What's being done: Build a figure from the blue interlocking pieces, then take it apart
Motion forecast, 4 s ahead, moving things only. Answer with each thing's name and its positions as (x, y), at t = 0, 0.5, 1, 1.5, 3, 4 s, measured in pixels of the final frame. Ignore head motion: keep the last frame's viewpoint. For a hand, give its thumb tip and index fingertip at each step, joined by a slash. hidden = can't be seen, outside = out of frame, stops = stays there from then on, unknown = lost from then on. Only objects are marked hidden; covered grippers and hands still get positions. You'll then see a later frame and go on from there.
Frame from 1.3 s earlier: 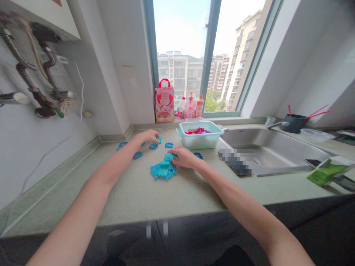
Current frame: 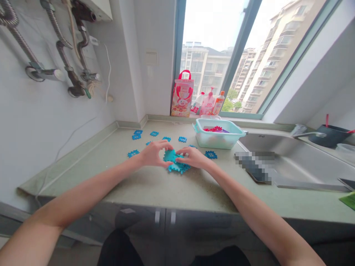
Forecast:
stack of teal interlocking pieces: (179, 166) (179, 166) (179, 166) (177, 163) (176, 163) (203, 122)
teal interlocking piece: (170, 156) (164, 147) (163, 148) (170, 159) hidden hidden
left hand: (172, 163)/(173, 152) (166, 153)/(165, 144) (166, 155)/(165, 145) (172, 166)/(174, 155) (166, 145)/(170, 151) (166, 143)/(169, 151)
right hand: (176, 160)/(175, 156) (172, 159)/(170, 154) (176, 155)/(177, 150) (181, 158)/(179, 154) (178, 172)/(168, 161) (200, 125)/(198, 120)

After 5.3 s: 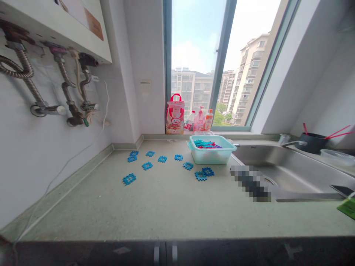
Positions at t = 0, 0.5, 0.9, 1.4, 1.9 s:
blue interlocking piece: (134, 154) (134, 154) (134, 154) (135, 154) (137, 161)
blue interlocking piece: (179, 157) (179, 157) (179, 157) (179, 157) (169, 151)
dark blue interlocking piece: (208, 171) (208, 171) (208, 171) (198, 171) hidden

